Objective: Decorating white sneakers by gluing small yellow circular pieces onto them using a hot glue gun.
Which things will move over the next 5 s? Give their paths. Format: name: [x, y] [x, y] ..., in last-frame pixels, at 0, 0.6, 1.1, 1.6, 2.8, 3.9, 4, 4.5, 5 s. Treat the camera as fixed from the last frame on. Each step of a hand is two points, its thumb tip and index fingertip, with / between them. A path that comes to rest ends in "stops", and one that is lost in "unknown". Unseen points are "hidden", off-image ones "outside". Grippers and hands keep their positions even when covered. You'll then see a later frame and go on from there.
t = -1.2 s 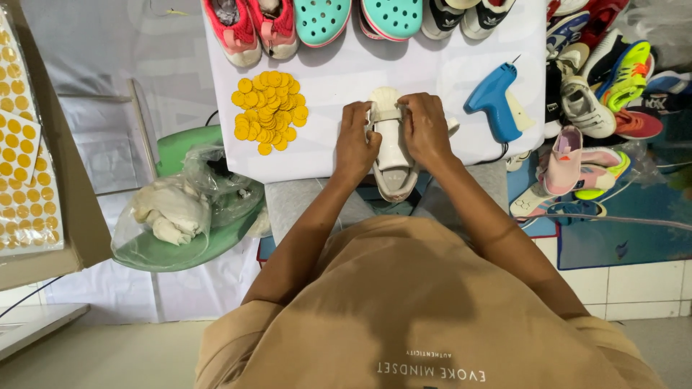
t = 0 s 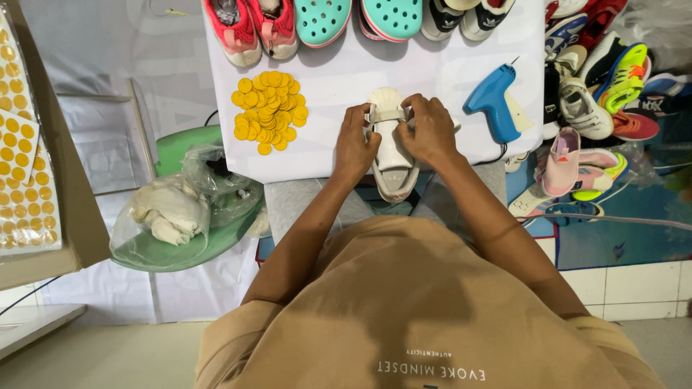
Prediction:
left hand: [367, 137]/[370, 107] [367, 137]/[370, 107] [372, 134]/[371, 107] [369, 117]/[371, 108] [369, 113]/[369, 103] [360, 120]/[362, 111] [359, 120]/[361, 112] [376, 115]/[374, 104] [392, 118]/[394, 105]
right hand: [404, 125]/[405, 108] [402, 124]/[403, 112] [403, 124]/[402, 111] [404, 124]/[405, 105] [399, 125]/[394, 106] [376, 133]/[374, 114] [377, 133]/[375, 114] [395, 134]/[394, 88] [410, 127]/[425, 88]

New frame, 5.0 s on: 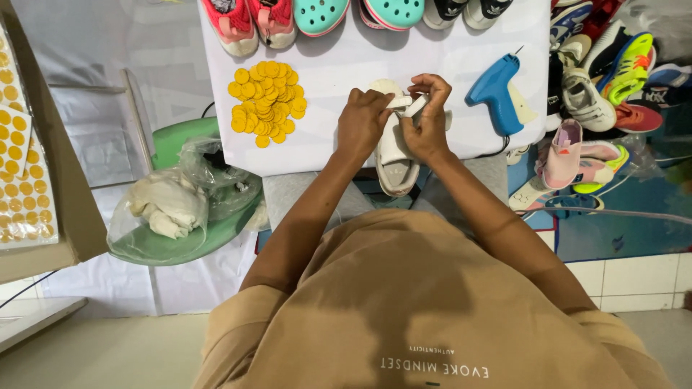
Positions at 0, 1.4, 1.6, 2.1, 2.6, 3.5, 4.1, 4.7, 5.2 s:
white sneaker with loose velcro straps: [395, 138] [395, 138] [395, 138] [395, 138] [401, 141] [413, 143] [411, 147] [460, 128] [411, 162]
white sneaker with yellow round tag: hidden hidden hidden hidden outside [456, 55] [498, 88] [561, 82] [486, 99]
left hand: [391, 109]/[393, 95] [389, 115]/[389, 104] [390, 113]/[389, 104] [390, 113]/[387, 107] [390, 115]/[389, 108] [460, 29]/[454, 7] [397, 146]/[371, 105] [429, 142]/[425, 106] [415, 133]/[410, 106]
right hand: [409, 118]/[425, 77] [404, 116]/[400, 110] [405, 116]/[401, 109] [404, 114]/[403, 102] outside [459, 125]/[479, 82] [488, 151]/[520, 132] [529, 167]/[580, 147] [475, 193]/[517, 170]

